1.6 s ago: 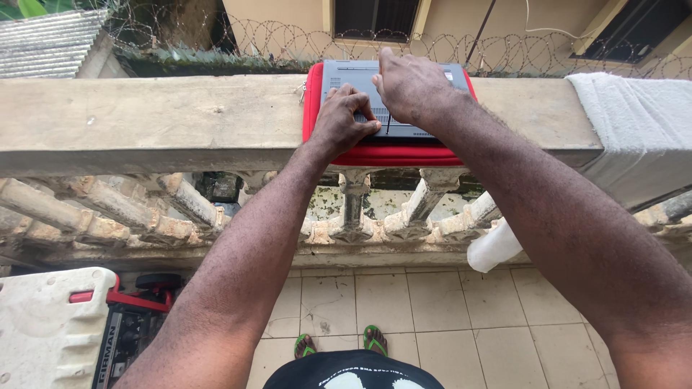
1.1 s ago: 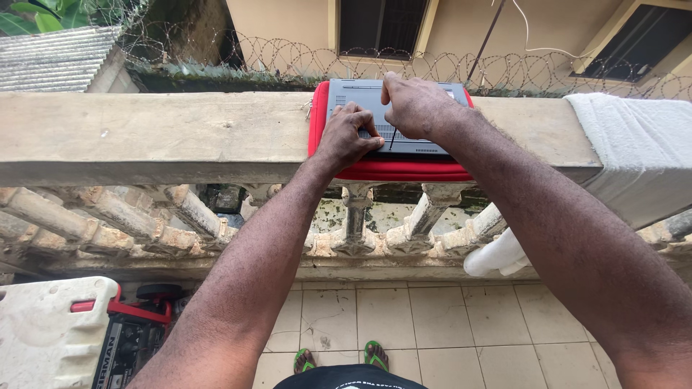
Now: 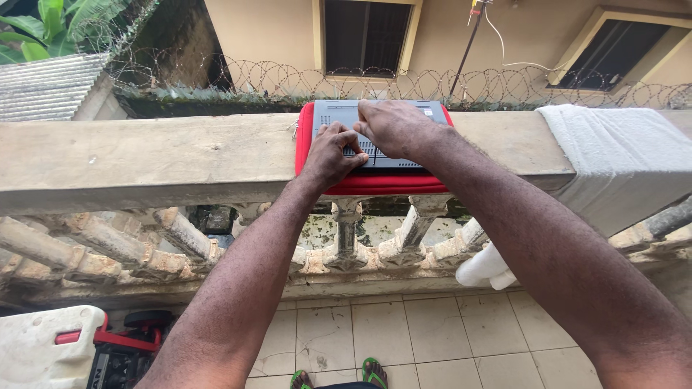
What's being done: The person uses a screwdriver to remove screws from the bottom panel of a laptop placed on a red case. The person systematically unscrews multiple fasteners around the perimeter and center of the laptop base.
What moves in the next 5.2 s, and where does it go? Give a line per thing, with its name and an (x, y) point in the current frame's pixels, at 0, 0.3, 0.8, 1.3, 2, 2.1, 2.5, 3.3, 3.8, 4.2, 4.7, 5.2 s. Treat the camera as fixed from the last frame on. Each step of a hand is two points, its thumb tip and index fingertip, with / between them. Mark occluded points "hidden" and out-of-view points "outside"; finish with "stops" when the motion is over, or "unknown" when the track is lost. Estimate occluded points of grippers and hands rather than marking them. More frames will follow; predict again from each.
small screwdriver with black shaft: (376, 150) (376, 151) (374, 151) (377, 150) (378, 152) (375, 154) (375, 156) (376, 154) (375, 154) (377, 153) (377, 149) (384, 137)
right hand: (358, 127)/(372, 129) (372, 132)/(372, 126) (372, 123)/(365, 118) (363, 125)/(379, 122) (364, 128)/(375, 122) (368, 127)/(363, 120) (363, 132)/(366, 126) (366, 128)/(366, 128) (360, 133)/(373, 125) (362, 132)/(371, 128) (368, 137)/(370, 125) (378, 124)/(384, 120)

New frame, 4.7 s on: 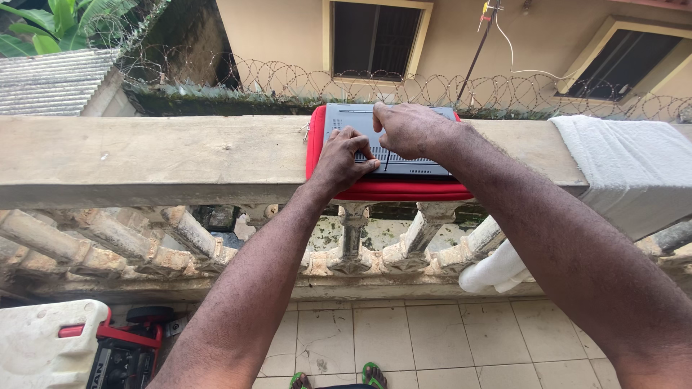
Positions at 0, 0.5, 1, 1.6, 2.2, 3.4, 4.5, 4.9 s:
small screwdriver with black shaft: (389, 153) (398, 142) (481, 145) (489, 151) (484, 152) (473, 157) stops
left hand: (380, 167)/(369, 161) (382, 166)/(368, 161) (385, 168)/(368, 162) (450, 182)/(458, 166) (443, 177)/(460, 166) stops
right hand: (381, 141)/(383, 129) (392, 128)/(398, 124) (477, 134)/(486, 138) (483, 137)/(496, 144) (479, 139)/(489, 145) (468, 135)/(479, 145) (460, 137)/(475, 133) (462, 137)/(469, 125)

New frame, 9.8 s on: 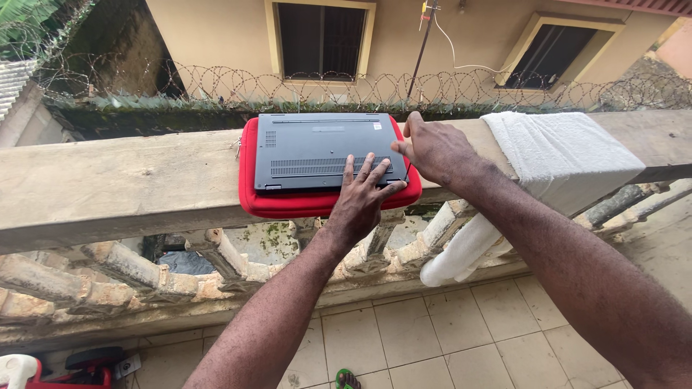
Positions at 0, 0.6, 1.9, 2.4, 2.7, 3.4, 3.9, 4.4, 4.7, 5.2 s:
right hand: (398, 147)/(415, 137) (402, 147)/(412, 133) (403, 152)/(415, 151) (401, 146)/(414, 152) (398, 144)/(416, 154) (394, 148)/(399, 145) (397, 147)/(412, 148) (401, 142)/(408, 142) (403, 147)/(407, 139) (410, 141)/(419, 145)

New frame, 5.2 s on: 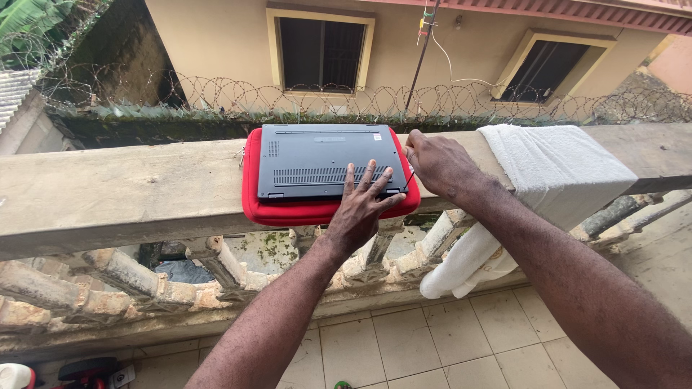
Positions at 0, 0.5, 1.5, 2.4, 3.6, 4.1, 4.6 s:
small screwdriver with black shaft: (413, 173) (408, 180) (408, 176) (409, 175) (351, 138) (349, 144) (344, 149)
left hand: (376, 204)/(404, 197) (376, 203)/(405, 197) (375, 204)/(405, 193) (372, 204)/(403, 192) (332, 171)/(330, 164) (331, 178)/(331, 164) (331, 179)/(330, 162)
right hand: (409, 150)/(417, 155) (403, 161)/(408, 151) (401, 156)/(413, 156) (403, 155)/(406, 155) (349, 133)/(359, 131) (347, 139)/(357, 137) (343, 144)/(353, 141)

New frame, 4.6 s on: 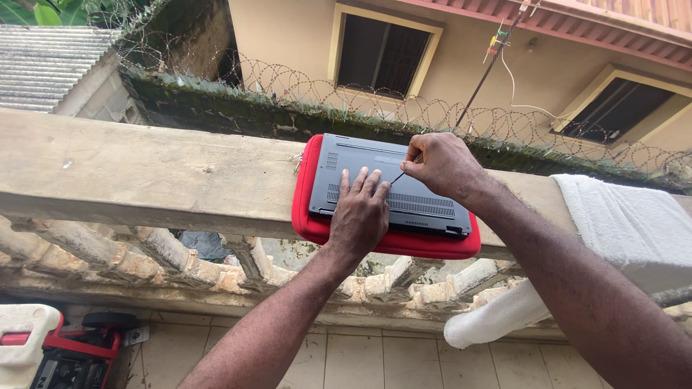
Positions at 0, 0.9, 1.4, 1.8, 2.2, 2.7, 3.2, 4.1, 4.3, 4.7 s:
right hand: (404, 167)/(415, 166) (399, 156)/(404, 155) (390, 153)/(391, 149) (385, 157)/(388, 146) (386, 143)/(402, 144) (384, 155)/(387, 147) (379, 149)/(386, 151) (368, 152)/(382, 148) (381, 153)/(382, 147) (376, 149)/(394, 149)

